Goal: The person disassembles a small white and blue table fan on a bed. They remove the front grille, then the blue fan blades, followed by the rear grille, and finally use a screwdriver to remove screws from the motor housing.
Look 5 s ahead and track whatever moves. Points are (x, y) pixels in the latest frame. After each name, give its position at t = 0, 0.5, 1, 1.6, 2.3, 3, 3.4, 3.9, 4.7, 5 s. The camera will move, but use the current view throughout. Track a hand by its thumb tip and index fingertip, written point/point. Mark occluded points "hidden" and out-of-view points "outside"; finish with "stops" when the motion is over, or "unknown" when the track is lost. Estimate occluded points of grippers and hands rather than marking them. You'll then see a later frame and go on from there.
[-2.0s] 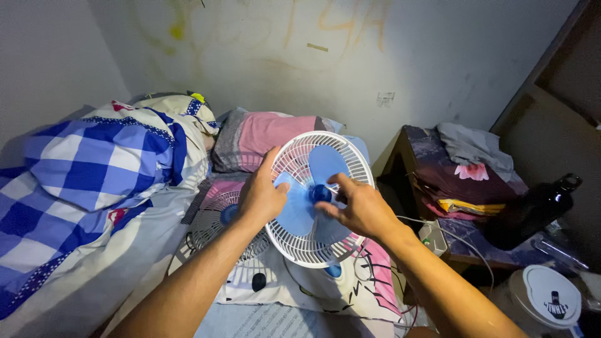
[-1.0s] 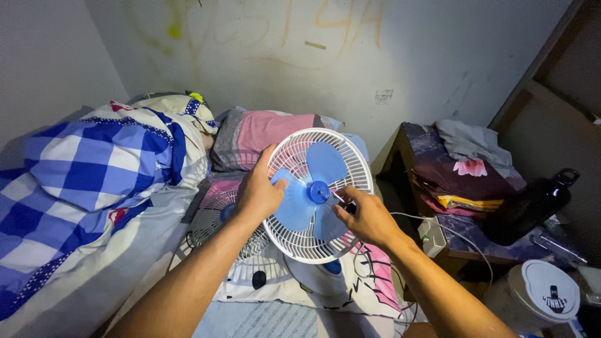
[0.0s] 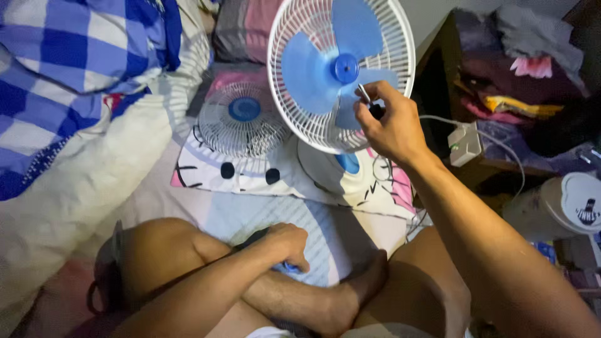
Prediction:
blue three-blade fan propeller: (345, 69) (345, 69) (345, 69) (345, 69) (345, 69) (370, 60) (385, 64) (390, 41) outside (205, 69)
white rear fan grille: (342, 70) (342, 70) (342, 70) (342, 70) (337, 79) (361, 71) (367, 79) (355, 74) (350, 61) (350, 61)
black-handled screwdriver: (372, 105) (382, 100) (389, 91) (391, 88) (402, 86) (378, 85) (395, 87) (399, 70) (342, 35) (366, 45)
small blue blade cap nut: (287, 268) hidden hidden hidden (241, 135) stops
left hand: (300, 270)/(290, 254) (285, 195)/(282, 179) (261, 131)/(247, 118) (243, 137)/(238, 118) (274, 46)/(277, 21) (322, 43)/outside (323, 18)/outside (304, 9)/outside (172, 55)/(163, 43) (206, 102)/(201, 93)
right hand: (357, 106)/(362, 95) (365, 101)/(372, 90) (375, 91)/(380, 79) (378, 85)/(382, 74) (383, 86)/(394, 65) (358, 88)/(364, 100) (371, 87)/(375, 101) (369, 71)/(374, 91) (314, 37)/(318, 22) (344, 52)/(347, 40)

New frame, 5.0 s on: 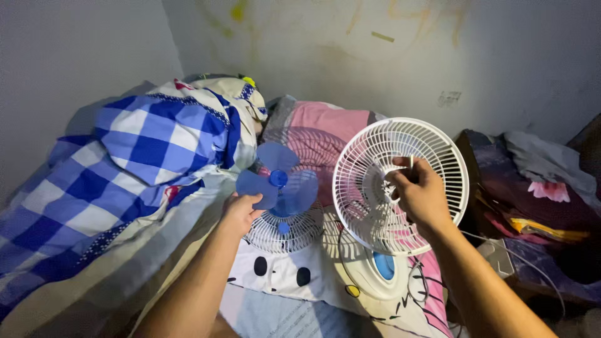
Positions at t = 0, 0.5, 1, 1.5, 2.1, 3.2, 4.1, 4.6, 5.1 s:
blue three-blade fan propeller: (278, 178) (286, 201) (311, 201) stops
white rear fan grille: (398, 186) (398, 186) (398, 186) (402, 189) (393, 192) (394, 199) stops
black-handled screwdriver: (411, 171) (432, 181) (442, 190) (480, 207) (459, 199) (467, 201) (404, 215) stops
left hand: (260, 195)/(256, 186) (270, 211)/(269, 212) (294, 175)/(279, 173) (366, 163)/(351, 149) (348, 172)/(346, 142) (343, 173)/(359, 137) (348, 174)/(364, 136) (356, 177)/(372, 137) (363, 171)/(380, 135)
right hand: (392, 174)/(394, 164) (413, 184)/(415, 176) (424, 193)/(425, 184) (461, 210)/(469, 201) (446, 201)/(449, 195) (450, 208)/(452, 194) (411, 222)/(405, 216) (408, 217)/(403, 231) (422, 233)/(405, 210)

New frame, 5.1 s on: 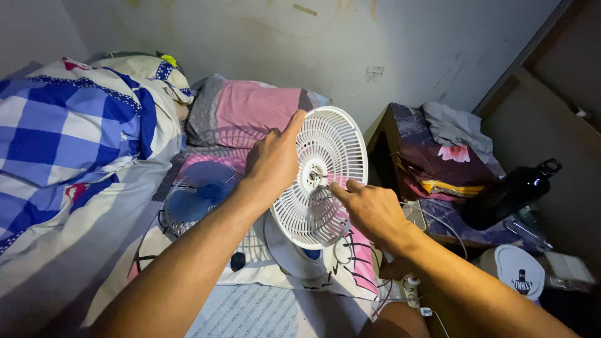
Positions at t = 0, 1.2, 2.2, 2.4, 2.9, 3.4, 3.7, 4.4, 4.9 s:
black-handled screwdriver: (329, 188) (337, 190) (339, 197) (339, 198) (339, 196) (335, 188) (340, 197) (331, 190) (326, 187)
left hand: (288, 150)/(300, 111) (290, 160)/(303, 120) (293, 160)/(305, 122) (291, 172)/(301, 121) (293, 176)/(303, 120) (290, 176)/(300, 120) (287, 178)/(298, 122) stops
right hand: (349, 205)/(333, 185) (343, 195)/(350, 189) (341, 206)/(350, 195) (344, 195)/(352, 205) (340, 202)/(349, 194) (341, 209)/(344, 192) (342, 203)/(344, 198) (347, 209)/(331, 193) (344, 211)/(327, 186)

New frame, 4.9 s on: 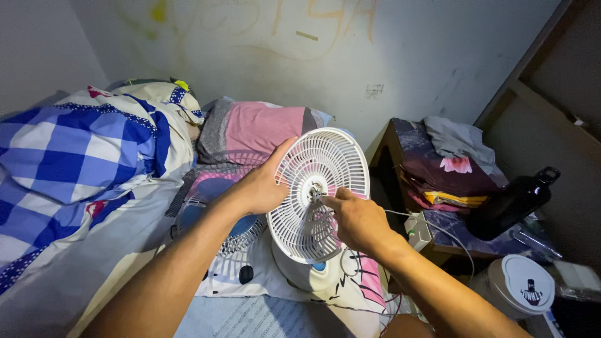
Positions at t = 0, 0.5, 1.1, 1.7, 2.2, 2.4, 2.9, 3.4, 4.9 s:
black-handled screwdriver: (321, 197) (320, 197) (318, 206) (330, 202) (303, 174) (298, 170) (321, 163) (327, 166) (331, 201)
left hand: (281, 187)/(291, 136) (280, 186)/(290, 135) (276, 188)/(287, 137) (282, 175)/(280, 133) (281, 147)/(287, 138) (263, 146)/(268, 142) (211, 190)/(223, 192) (216, 198)/(224, 199) (269, 171)/(281, 136)
right hand: (340, 220)/(322, 196) (340, 219)/(320, 197) (330, 216)/(316, 201) (329, 209)/(316, 195) (305, 163)/(290, 144) (302, 158)/(291, 136) (322, 159)/(315, 157) (329, 165)/(322, 162) (319, 202)/(319, 205)

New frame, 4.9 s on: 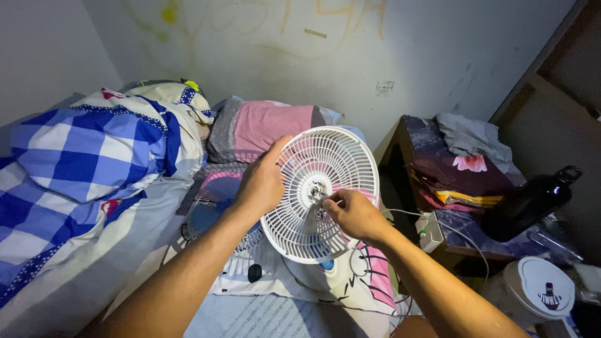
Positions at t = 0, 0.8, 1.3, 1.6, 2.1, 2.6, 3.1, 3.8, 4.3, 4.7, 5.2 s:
white rear fan grille: (318, 193) (320, 194) (314, 192) (312, 190) (322, 164) (330, 126) (256, 92) (215, 170) (227, 204) stops
black-handled screwdriver: (338, 202) (341, 202) (380, 205) (376, 199) (389, 185) (431, 167) (377, 112) (340, 135) (335, 155) (345, 154) (353, 157)
left hand: (274, 172)/(287, 136) (277, 172)/(288, 138) (271, 165)/(284, 134) (267, 168)/(275, 140) (277, 133)/(290, 99) (255, 106)/(270, 103) (131, 120)/(160, 124) (159, 184)/(156, 171) (182, 217)/(182, 205) (179, 221)/(181, 214) (182, 207)/(187, 209)
right hand: (326, 203)/(326, 206) (329, 204)/(329, 210) (356, 216)/(366, 219) (357, 212)/(366, 214) (367, 198)/(376, 202) (393, 164)/(405, 172) (344, 113)/(358, 124) (320, 150)/(324, 148) (317, 170)/(319, 169) (328, 168)/(339, 172) (335, 167)/(340, 172)

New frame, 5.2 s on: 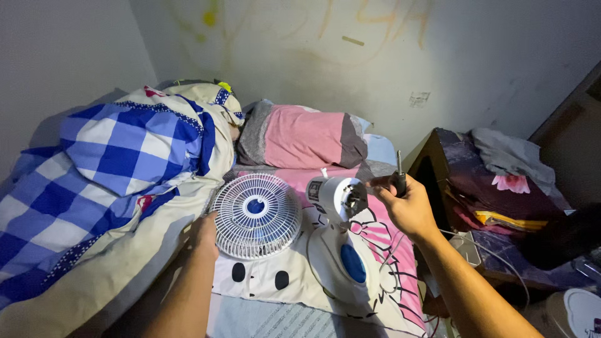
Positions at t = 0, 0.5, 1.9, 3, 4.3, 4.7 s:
black-handled screwdriver: (399, 179) (396, 199) (372, 217) (362, 210) stops
left hand: (215, 212)/(218, 214) (318, 198)/(306, 165) (346, 227)/(346, 177) (355, 222)/(350, 178) (360, 241)/(354, 182) (349, 233)/(342, 178)
right hand: (378, 188)/(384, 193) (403, 201)/(400, 211) (368, 219)/(372, 221) (374, 230)/(364, 210) (370, 216)/(374, 217) (376, 212)/(375, 223)

